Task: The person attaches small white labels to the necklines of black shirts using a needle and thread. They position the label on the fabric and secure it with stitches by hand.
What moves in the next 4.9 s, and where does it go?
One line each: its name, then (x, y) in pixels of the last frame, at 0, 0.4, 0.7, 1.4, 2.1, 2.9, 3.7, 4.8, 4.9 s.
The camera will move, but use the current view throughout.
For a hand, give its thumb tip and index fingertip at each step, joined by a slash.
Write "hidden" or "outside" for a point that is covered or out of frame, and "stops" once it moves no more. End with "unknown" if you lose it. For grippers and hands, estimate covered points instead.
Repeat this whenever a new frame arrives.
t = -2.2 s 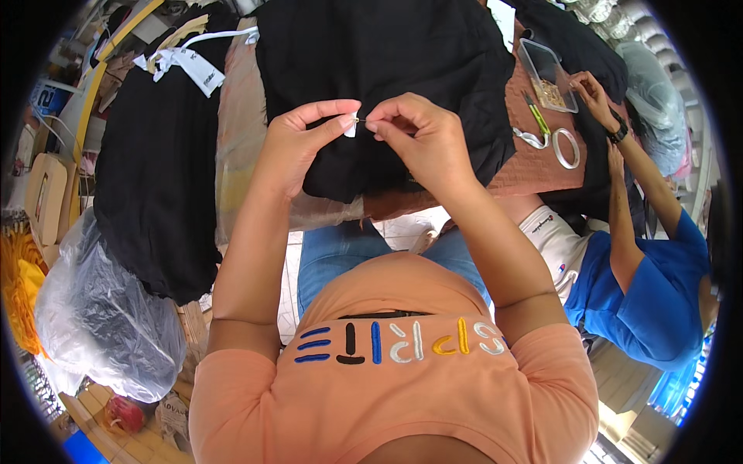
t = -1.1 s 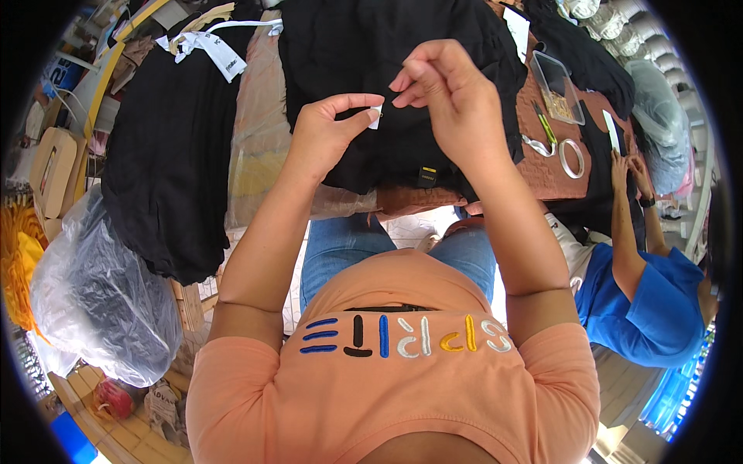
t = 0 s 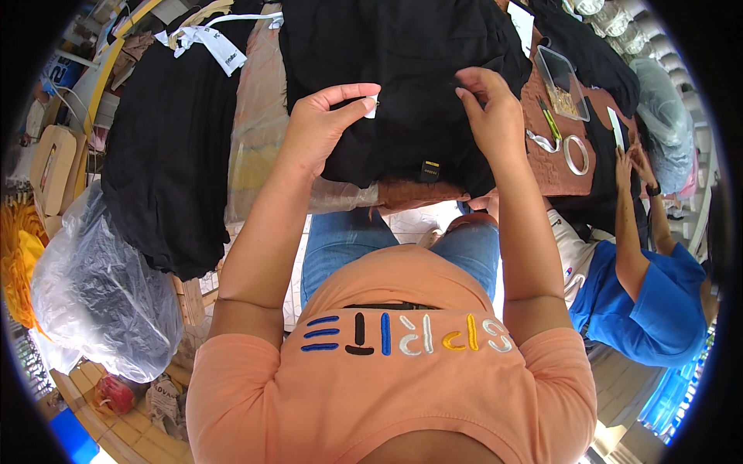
small white label: (371, 108) (376, 106) (377, 106) (367, 104) (359, 105) (346, 106) (363, 95) (381, 101) (381, 102)
left hand: (373, 106)/(375, 92) (375, 105)/(376, 90) (376, 103)/(377, 89) (369, 101)/(368, 88) (357, 102)/(359, 90) (346, 105)/(349, 93) (362, 90)/(367, 80) (380, 95)/(385, 85) (380, 96)/(386, 85)
right hand: (461, 88)/(462, 78) (400, 128)/(405, 120) (384, 131)/(388, 124) (418, 173)/(412, 172) (387, 233)/(373, 233) (394, 231)/(381, 222) (407, 102)/(405, 70) (395, 102)/(394, 90) (395, 101)/(393, 90)

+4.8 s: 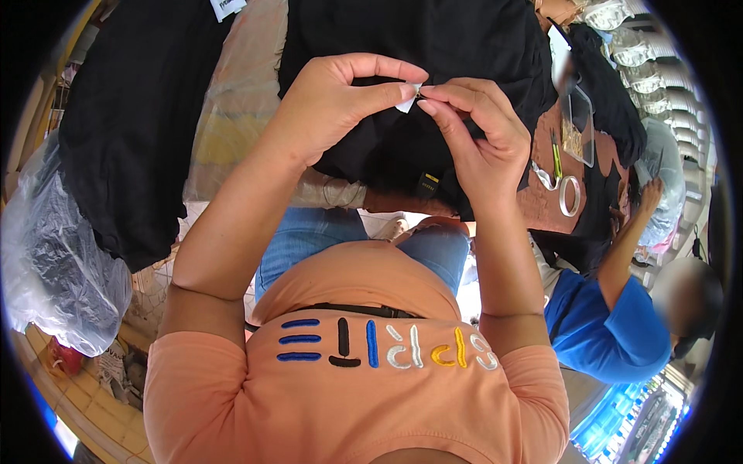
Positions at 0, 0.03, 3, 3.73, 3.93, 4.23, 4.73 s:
small white label: (407, 100) (407, 100) (396, 109) (399, 126) (398, 125) stops
sewing needle: (420, 94) (420, 95) hidden (418, 124) (416, 123) stops
left hand: (411, 94)/(417, 80) (410, 95)/(418, 80) (397, 106)/(404, 93) (400, 123)/(409, 103) unknown

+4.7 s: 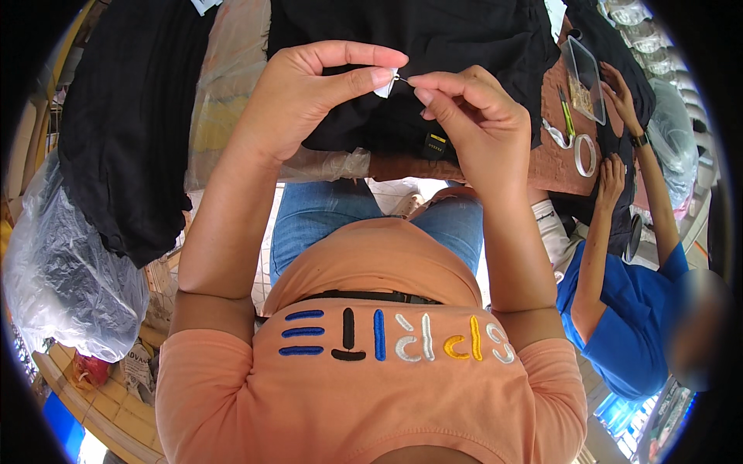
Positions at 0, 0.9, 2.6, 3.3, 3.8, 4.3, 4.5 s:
small white label: (385, 85) (371, 49) (364, 57) (355, 51) (366, 50) (380, 59) (380, 60)
left hand: (387, 81)/(396, 65) (376, 49)/(380, 33) (368, 60)/(373, 46) (359, 55)/(363, 40) (367, 63)/(371, 40) (379, 77)/(388, 49) (378, 77)/(388, 48)
right hand: (426, 98)/(417, 83) outside unknown

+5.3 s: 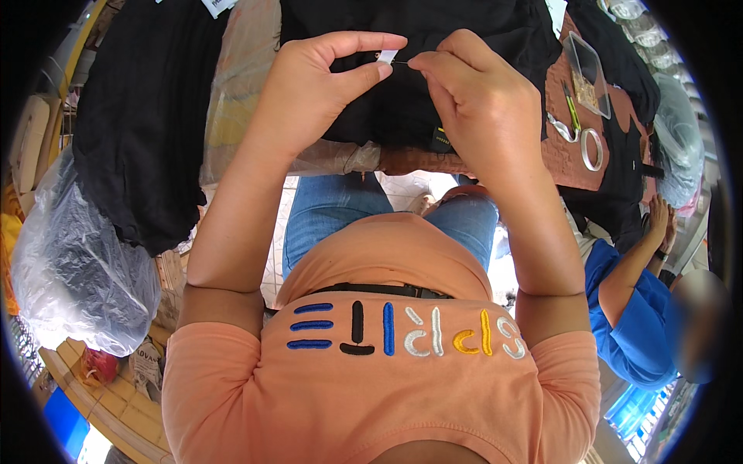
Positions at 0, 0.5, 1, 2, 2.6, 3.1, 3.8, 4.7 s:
small white label: (387, 57) (379, 6) outside (403, 39) (405, 40) (406, 61) (401, 60) (395, 61)
black shirt: (412, 70) (412, 70) (470, 50) (435, 51) (438, 47) (437, 46) (437, 52) (434, 57)
left hand: (389, 74)/(396, 48) (388, 21)/outside (478, 1)/outside (403, 59)/(412, 23) (404, 52)/(416, 25) (407, 50)/(416, 34) (399, 54)/(407, 35) (395, 58)/(401, 37)
right hand: (431, 70)/(420, 64) (466, 51)/(478, 39) (403, 59)/(396, 48) (433, 38)/(425, 19) (463, 54)/(455, 33) (436, 50)/(435, 24) (461, 54)/(466, 30) (465, 60)/(466, 39)

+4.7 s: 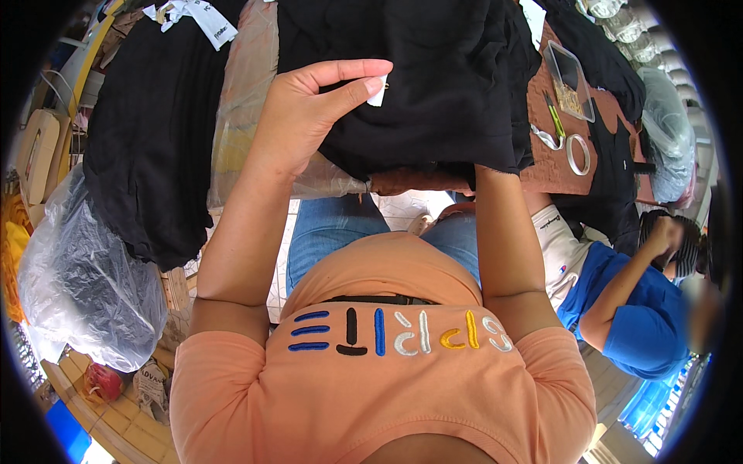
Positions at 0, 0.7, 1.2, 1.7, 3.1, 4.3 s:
small white label: (377, 92) (387, 55) (394, 116) (394, 116) hidden hidden
black shirt: (418, 81) (418, 89) (407, 112) (411, 108) (429, 100) (423, 103)
left hand: (376, 89)/(381, 69) (389, 87)/(378, 27) (309, 152)/(307, 99) (362, 159)/(368, 130) (396, 139)/(420, 124) (411, 147)/(412, 126)
right hand: (445, 82)/(446, 62) (448, 111)/(458, 89) (439, 205)/(452, 179) (506, 230)/(495, 198) (481, 99)/(467, 94) (428, 134)/(429, 131)

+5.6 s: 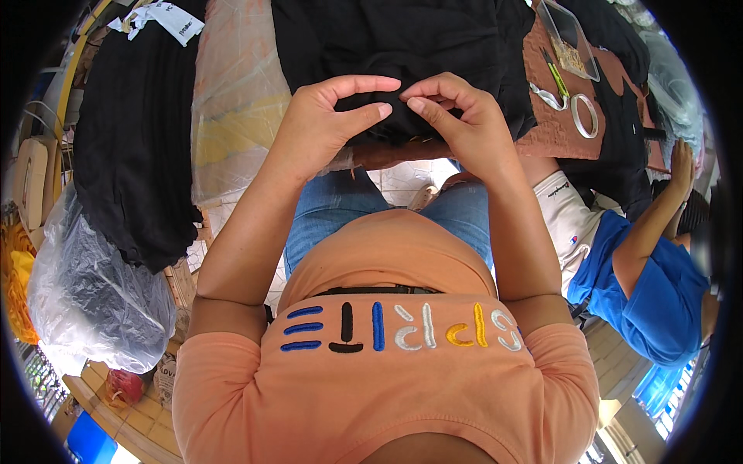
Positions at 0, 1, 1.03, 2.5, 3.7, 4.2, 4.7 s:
black shirt: (401, 58) (415, 50) (411, 50) (401, 46) stops
green thread snips: (555, 74) (552, 63) (549, 62) (410, 101) (558, 69) stops
left hand: (388, 113)/(393, 88) (398, 96)/(397, 95) (398, 96)/(397, 95) (395, 89)/(401, 92) (366, 99)/(392, 78) (368, 100)/(387, 86) (380, 113)/(392, 98)
right hand: (415, 101)/(411, 96) (549, 63)/(552, 58) (550, 66)/(552, 62) (422, 112)/(423, 113) (451, 42)/(451, 40) (434, 60)/(445, 59) (401, 110)/(397, 113)

